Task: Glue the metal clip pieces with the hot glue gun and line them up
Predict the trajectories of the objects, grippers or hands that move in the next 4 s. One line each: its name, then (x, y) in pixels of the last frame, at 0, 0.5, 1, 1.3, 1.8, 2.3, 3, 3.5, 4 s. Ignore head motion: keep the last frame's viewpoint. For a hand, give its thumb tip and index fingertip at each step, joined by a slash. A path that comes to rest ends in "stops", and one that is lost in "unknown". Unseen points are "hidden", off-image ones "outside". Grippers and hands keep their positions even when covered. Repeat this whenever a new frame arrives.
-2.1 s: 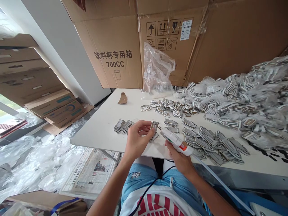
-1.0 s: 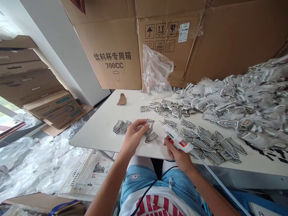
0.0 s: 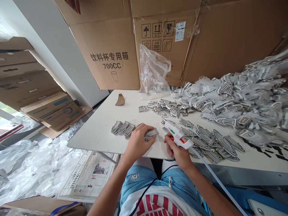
white hot glue gun: (178, 134) (178, 134) (178, 134) (178, 134) (178, 134) (190, 144) (183, 136) (177, 135) (172, 136)
pointed metal clip piece: (152, 133) (139, 127) (139, 127) (139, 127) (139, 127) (139, 127) (139, 127) hidden hidden
pointed metal clip piece: (149, 138) (151, 136) (152, 136) (152, 135) (147, 130) (144, 132) stops
pointed metal clip piece: hidden hidden hidden hidden hidden hidden (158, 145) (153, 126) (152, 124)
left hand: (152, 136)/(155, 130) (152, 139)/(152, 135) (152, 139)/(153, 133) (152, 138)/(152, 132) (146, 132)/(148, 126) (171, 151)/(171, 150) (161, 148)/(157, 145) (155, 129)/(152, 126) (154, 127)/(150, 124)
right hand: (166, 136)/(167, 141) (167, 136)/(167, 141) (166, 136)/(167, 141) (166, 136)/(167, 141) (167, 136)/(167, 140) (174, 142)/(171, 147) (171, 136)/(169, 142) (166, 136)/(166, 143) (162, 139)/(162, 147)

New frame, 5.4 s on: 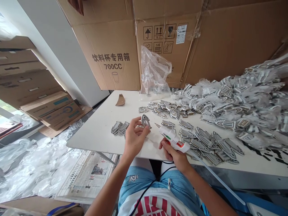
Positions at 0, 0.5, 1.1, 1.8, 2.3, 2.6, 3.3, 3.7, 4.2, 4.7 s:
pointed metal clip piece: (145, 122) (144, 125) (150, 129) (151, 130) (151, 131) (148, 128) (136, 124) (139, 125) (147, 129) hidden
row of metal clip pieces: (120, 129) (120, 129) (120, 129) (120, 129) (120, 129) (120, 129) (120, 129) (120, 129) (120, 129) (126, 129)
left hand: (149, 126)/(145, 120) (146, 124)/(142, 122) (151, 128)/(146, 122) (151, 129)/(148, 122) (151, 129)/(148, 122) (149, 129)/(149, 123) (136, 122)/(136, 117) (141, 125)/(140, 121) (149, 131)/(148, 128) (148, 130)/(148, 127)
right hand: (163, 141)/(161, 149) (163, 141)/(161, 148) (162, 141)/(159, 148) (161, 141)/(160, 148) (161, 142)/(160, 148) (161, 141)/(160, 146) (165, 137)/(164, 144) stops

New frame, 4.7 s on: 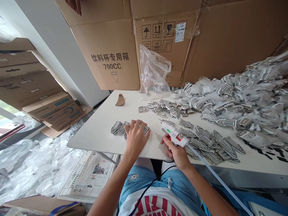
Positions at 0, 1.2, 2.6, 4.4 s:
row of metal clip pieces: (124, 129) (117, 126) (119, 123) (119, 123)
pile of pointed metal clip pieces: (210, 144) (210, 144) (207, 138) (177, 125)
left hand: (147, 130)/(147, 127) (135, 126)/(135, 121) (231, 167)/(242, 156) (172, 110)/(174, 104)

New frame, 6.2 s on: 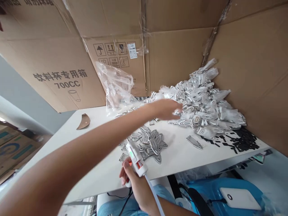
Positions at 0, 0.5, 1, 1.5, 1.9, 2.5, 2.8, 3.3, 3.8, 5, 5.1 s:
white hot glue gun: (136, 158) (136, 158) (136, 157) (137, 157) (131, 161) (130, 164) (131, 163) (133, 164) (131, 164) stops
pointed metal clip piece: (194, 142) (198, 153) (169, 144) (108, 156) (108, 159) (106, 161) (105, 162) (104, 163) (104, 157) (101, 159) (102, 160)
left hand: (178, 116)/(178, 112) (197, 150)/(199, 154) (170, 154)/(168, 150) (110, 157)/(111, 157) (110, 159)/(112, 158) (108, 161)/(110, 161) (108, 163)/(108, 163) (108, 165)/(107, 165) (105, 168)/(107, 160) (101, 160)/(97, 156) (102, 160)/(99, 154)

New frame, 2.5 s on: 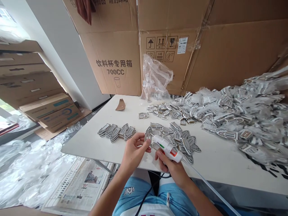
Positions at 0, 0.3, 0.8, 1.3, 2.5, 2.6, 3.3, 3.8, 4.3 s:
pointed metal clip piece: (148, 137) (148, 138) (148, 138) (147, 134) (143, 135) (144, 136) (146, 141) stops
left hand: (152, 138)/(150, 139) (152, 139)/(150, 140) (152, 141)/(150, 141) (148, 142)/(150, 137) (145, 135)/(139, 131) (146, 136)/(141, 131) (148, 137)/(145, 134) stops
right hand: (158, 150)/(157, 160) (158, 150)/(159, 160) (159, 150)/(158, 160) (158, 150)/(154, 148) (158, 151)/(156, 159) stops

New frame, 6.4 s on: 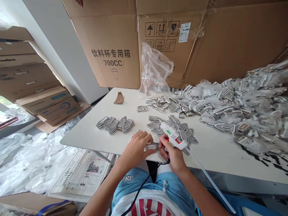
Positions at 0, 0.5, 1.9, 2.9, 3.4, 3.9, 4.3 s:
white hot glue gun: (173, 135) (169, 138) (165, 140) stops
pointed metal clip piece: (152, 146) (145, 128) (144, 127) (136, 126) (142, 131) (143, 133) (143, 133)
left hand: (155, 151)/(152, 145) (146, 129)/(144, 128) (142, 130)/(144, 127) (140, 125)/(136, 122) (144, 130)/(140, 126) (146, 131)/(142, 128) (145, 131)/(141, 128)
right hand: (161, 137)/(162, 142) (159, 140)/(156, 146) (155, 142)/(155, 147) (156, 143)/(155, 149) stops

